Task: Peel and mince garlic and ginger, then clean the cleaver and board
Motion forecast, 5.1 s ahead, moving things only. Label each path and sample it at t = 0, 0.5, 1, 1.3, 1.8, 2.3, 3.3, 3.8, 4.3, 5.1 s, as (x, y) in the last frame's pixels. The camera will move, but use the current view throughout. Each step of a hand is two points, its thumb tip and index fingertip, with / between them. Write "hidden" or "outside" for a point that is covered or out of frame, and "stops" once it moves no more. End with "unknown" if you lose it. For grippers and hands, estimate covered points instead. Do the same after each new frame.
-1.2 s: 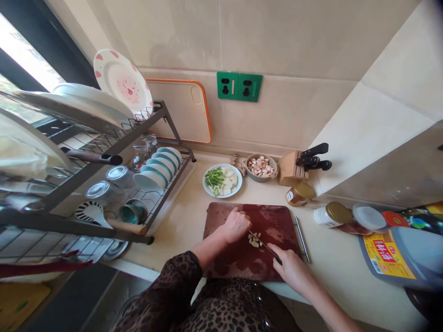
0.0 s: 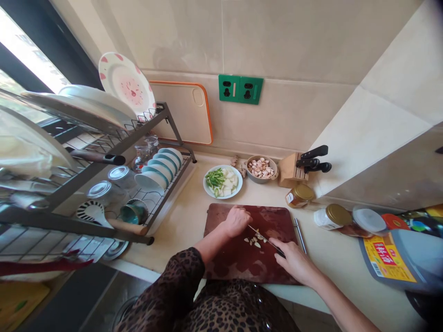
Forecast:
black-handled cleaver: (264, 239) (268, 239) (266, 243) (264, 245) (260, 242) (257, 250) (257, 249) (264, 239) (260, 239) (260, 246)
left hand: (248, 222)/(246, 226) (256, 236)/(261, 233) (246, 241)/(250, 238) (242, 230)/(245, 228) (239, 231)/(237, 234) (240, 232)/(236, 235) (242, 225)/(239, 229) (245, 223)/(242, 228) (247, 222)/(244, 226) (244, 222)/(241, 227)
right hand: (276, 255)/(266, 240) (270, 259)/(266, 254) unknown

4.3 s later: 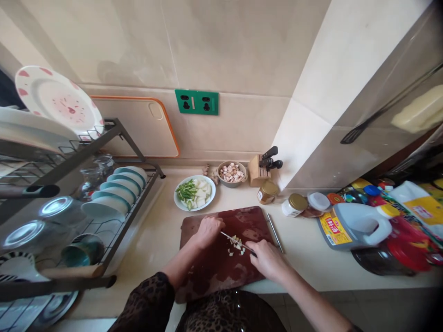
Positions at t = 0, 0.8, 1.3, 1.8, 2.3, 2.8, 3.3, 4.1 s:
black-handled cleaver: (237, 243) (238, 249) (243, 242) (236, 247) (247, 240) (249, 240) (247, 242) (244, 245)
left hand: (223, 229)/(221, 234) (220, 230)/(217, 235) (225, 230)/(223, 234) (222, 232)/(221, 232) (239, 245)/(240, 240) (228, 221)/(236, 225) (237, 247)/(244, 244) (222, 238)/(224, 238)

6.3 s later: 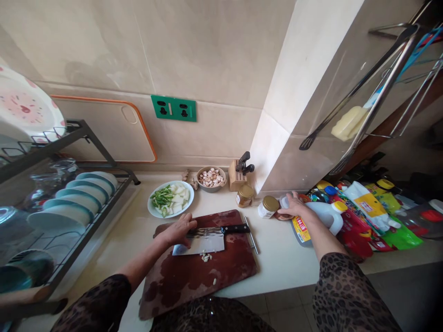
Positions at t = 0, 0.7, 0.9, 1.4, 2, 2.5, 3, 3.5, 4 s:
jar with translucent white lid: (285, 207) (275, 238) (277, 243) (296, 229) (289, 232) (294, 266) (290, 249) (288, 234) (283, 211)
left hand: (191, 247)/(193, 232) (278, 270)/(268, 223) (283, 269)/(275, 226) (305, 262)/(293, 212) (294, 259)/(281, 217) (290, 299)/(296, 249) (293, 276)/(284, 230) (282, 267)/(280, 225) (212, 260)/(211, 250)
right hand: (280, 211)/(286, 196) (277, 249)/(274, 221) (280, 254)/(273, 225) (303, 233)/(289, 211) (286, 223)/(288, 215) (295, 278)/(284, 245) (287, 241)/(289, 231) (288, 230)/(288, 217) (282, 205)/(286, 200)

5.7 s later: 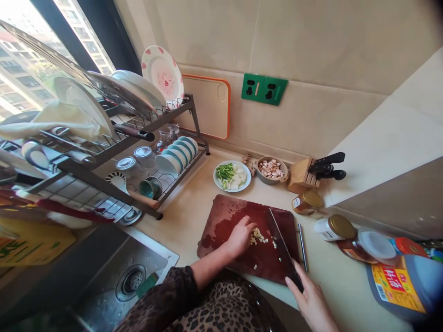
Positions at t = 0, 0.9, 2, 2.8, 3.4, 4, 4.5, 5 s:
black-handled cleaver: hidden (268, 236) (261, 244) (263, 246) (263, 246) (267, 242) (266, 246) (268, 236)
left hand: (249, 229)/(256, 228) (251, 226)/(251, 229) (248, 226)/(245, 229) (247, 231)/(244, 233) (247, 228)/(245, 231) (249, 226)/(246, 229) (257, 235)/(261, 231) (261, 255)/(257, 257)

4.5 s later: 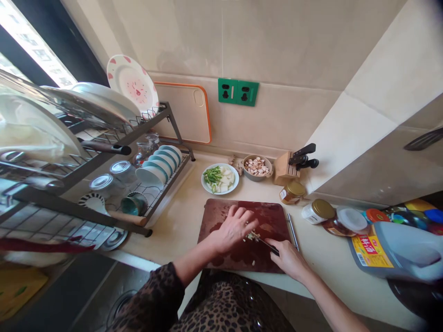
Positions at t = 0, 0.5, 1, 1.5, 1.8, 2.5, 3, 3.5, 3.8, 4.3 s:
black-handled cleaver: (261, 241) (261, 230) (256, 234) (260, 229) (260, 232) (260, 237) (256, 239) (255, 241) (253, 245) (257, 235)
left hand: (250, 232)/(254, 227) (257, 250)/(254, 252) (245, 231)/(249, 233) (247, 233)/(250, 234) (243, 224)/(244, 224) (241, 223)/(240, 226) (239, 226)/(239, 228) (237, 225)/(235, 229) (235, 227)/(232, 232) (239, 224)/(239, 226)
right hand: (274, 253)/(263, 240) (276, 255)/(267, 242) (276, 261)/(268, 245) (281, 256)/(272, 242) (278, 242)/(265, 234) (275, 247)/(262, 235) (272, 253)/(260, 239) (267, 257)/(256, 244) (266, 259)/(256, 246) (271, 248)/(262, 238)

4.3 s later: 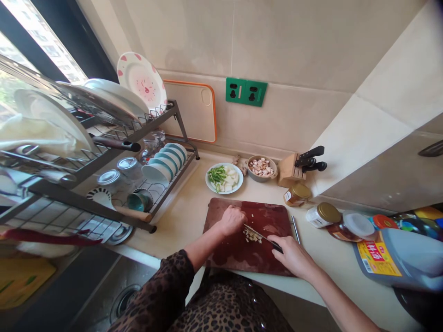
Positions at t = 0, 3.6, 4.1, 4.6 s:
black-handled cleaver: (261, 236) hidden (257, 207) hidden
piece of ginger root: (240, 162) (245, 162) (247, 157) (234, 183)
left hand: (243, 225)/(242, 227) (242, 161)/(244, 160) (250, 152)/(251, 152) (234, 181)/(228, 178)
right hand: (275, 251)/(265, 240) (267, 179)/(263, 179) unknown

